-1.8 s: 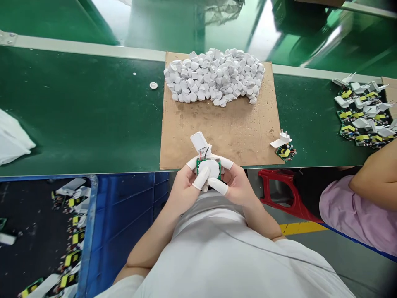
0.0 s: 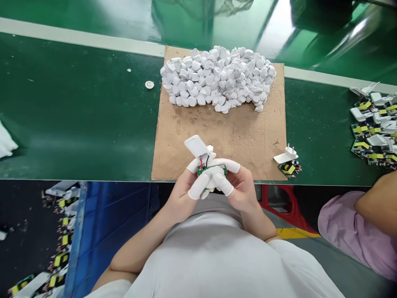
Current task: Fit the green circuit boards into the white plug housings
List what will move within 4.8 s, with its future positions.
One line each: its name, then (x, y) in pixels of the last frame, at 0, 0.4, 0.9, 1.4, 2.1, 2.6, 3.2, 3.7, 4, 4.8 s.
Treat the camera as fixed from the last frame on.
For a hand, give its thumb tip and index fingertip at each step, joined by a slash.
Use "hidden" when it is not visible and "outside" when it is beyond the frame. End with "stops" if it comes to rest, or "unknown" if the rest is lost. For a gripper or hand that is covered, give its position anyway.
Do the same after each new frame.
green circuit board with white plug: (212, 171) (209, 169) (207, 171) (205, 174) (201, 173) (190, 162) (187, 167) (184, 166) (187, 171) (201, 174)
white putty lump: hidden hidden hidden hidden hidden hidden hidden (229, 118) (225, 130) (207, 181)
left hand: (211, 170)/(218, 151) (209, 159)/(216, 150) (207, 170)/(213, 148) (209, 186)/(212, 153) (195, 167)/(203, 157) (180, 159)/(189, 145) (176, 164)/(184, 147) (176, 160)/(182, 151) (179, 162)/(184, 149) unknown
right hand: (214, 176)/(203, 171) (208, 183)/(201, 161) (203, 187)/(199, 164) (202, 185)/(199, 167) (211, 183)/(195, 173) (231, 119)/(223, 115) (234, 104)/(226, 105) (234, 120)/(226, 124) (199, 181)/(181, 182) (209, 182)/(207, 183)

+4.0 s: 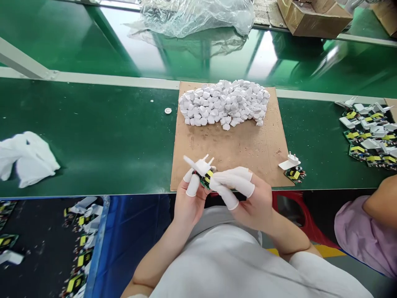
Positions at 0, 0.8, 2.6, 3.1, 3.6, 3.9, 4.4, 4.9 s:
green circuit board with white plug: (208, 178) (220, 179) (222, 181) (226, 188) (230, 190) (227, 188) (227, 192) (225, 193)
white putty lump: (233, 143) (225, 186) hidden (221, 194) (229, 203) (224, 199) (223, 202) (219, 205)
right hand: (220, 185)/(208, 184) (226, 187)/(225, 187) (223, 199)/(217, 184) (222, 211)/(219, 187) (226, 211)/(218, 195) (222, 209)/(217, 192) (225, 213)/(215, 197) (223, 217)/(211, 199)

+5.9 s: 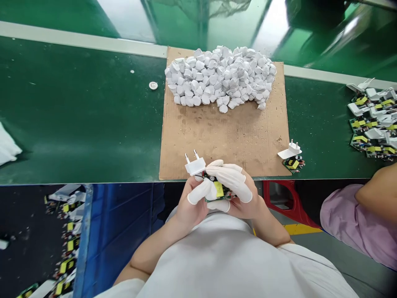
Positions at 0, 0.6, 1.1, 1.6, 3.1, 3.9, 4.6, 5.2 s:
green circuit board with white plug: (216, 187) (295, 64) outside stops
green circuit board with white plug: (293, 162) (293, 162) (293, 162) (296, 157) (194, 168) (203, 168) (207, 169) (207, 171)
white putty lump: hidden hidden hidden hidden (199, 170) (206, 173) (210, 170) (209, 171)
left hand: (212, 179)/(217, 170) (203, 169)/(214, 160) (199, 170)/(207, 169) (237, 181)/(240, 182) (193, 163)/(205, 160) (205, 166)/(211, 153) (209, 168)/(215, 154) (210, 172)/(213, 158)
right hand: (210, 206)/(209, 169) (299, 34)/(272, 62) (297, 74)/(287, 63) (285, 161)/(294, 149) (204, 175)/(199, 179) (201, 178)/(203, 162) (208, 164)/(208, 164) (212, 167)/(205, 163)

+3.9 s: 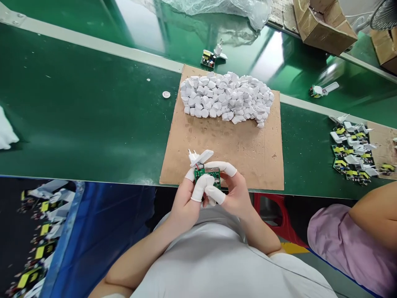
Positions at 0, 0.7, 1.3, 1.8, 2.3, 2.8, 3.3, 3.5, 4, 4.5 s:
left hand: (211, 174)/(214, 163) (214, 176)/(217, 164) (214, 180)/(216, 167) (203, 176)/(216, 162) (203, 176)/(211, 163) (215, 192)/(218, 165) (206, 175)/(210, 168) (208, 174)/(212, 171) (198, 181)/(211, 168) (204, 180)/(214, 172)
right hand: (206, 185)/(206, 170) (212, 173)/(211, 172) (215, 176)/(208, 171) (203, 179)/(202, 167) (208, 184)/(199, 168) (203, 181)/(203, 178) (211, 181)/(197, 178) (213, 177)/(199, 179) (210, 180)/(199, 179) (206, 192)/(200, 174)

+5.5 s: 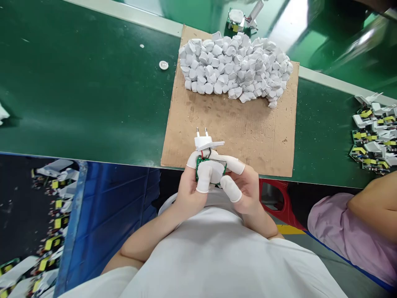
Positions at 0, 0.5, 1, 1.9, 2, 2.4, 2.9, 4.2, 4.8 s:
green circuit board with white plug: (211, 169) (214, 166) (217, 168) (213, 167) (213, 165) (215, 157) (203, 166) (207, 158) (212, 163)
white putty lump: hidden hidden hidden hidden hidden hidden hidden (219, 154) (214, 165)
left hand: (212, 162)/(215, 156) (207, 160)/(216, 151) (222, 174)/(225, 152) (214, 160)/(217, 151) (214, 161)/(216, 151) (209, 157)/(209, 145) (191, 160)/(193, 147) (203, 156)/(201, 145) (213, 155)/(208, 146)
right hand: (216, 179)/(205, 161) (207, 172)/(207, 163) (222, 160)/(213, 164) (207, 181)/(206, 156) (208, 178)/(205, 159) (220, 167)/(213, 141) (247, 102)/(237, 100) (223, 145)/(221, 144) (217, 170)/(207, 153)

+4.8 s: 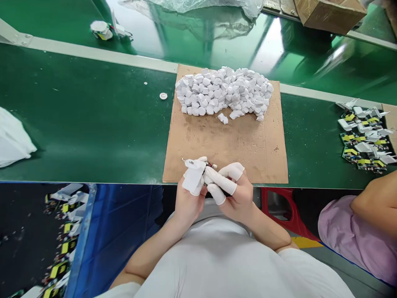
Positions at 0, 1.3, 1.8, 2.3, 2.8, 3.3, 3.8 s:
green circuit board with white plug: (206, 176) (214, 184) (217, 192) (216, 193) (214, 186) stops
white putty lump: (208, 178) (209, 189) (211, 195) (208, 195) (210, 187) (206, 184) (207, 186)
left hand: (206, 169)/(203, 160) (208, 183)/(212, 175) (206, 184)/(210, 177) (208, 184)/(205, 174) (206, 180)/(206, 174) (208, 176)/(209, 168) (204, 173)/(210, 173)
right hand: (212, 182)/(200, 168) (212, 200)/(204, 191) (208, 206)/(208, 188) (208, 203)/(204, 186) (205, 202)/(206, 180) (202, 198)/(206, 174) (206, 199)/(199, 187)

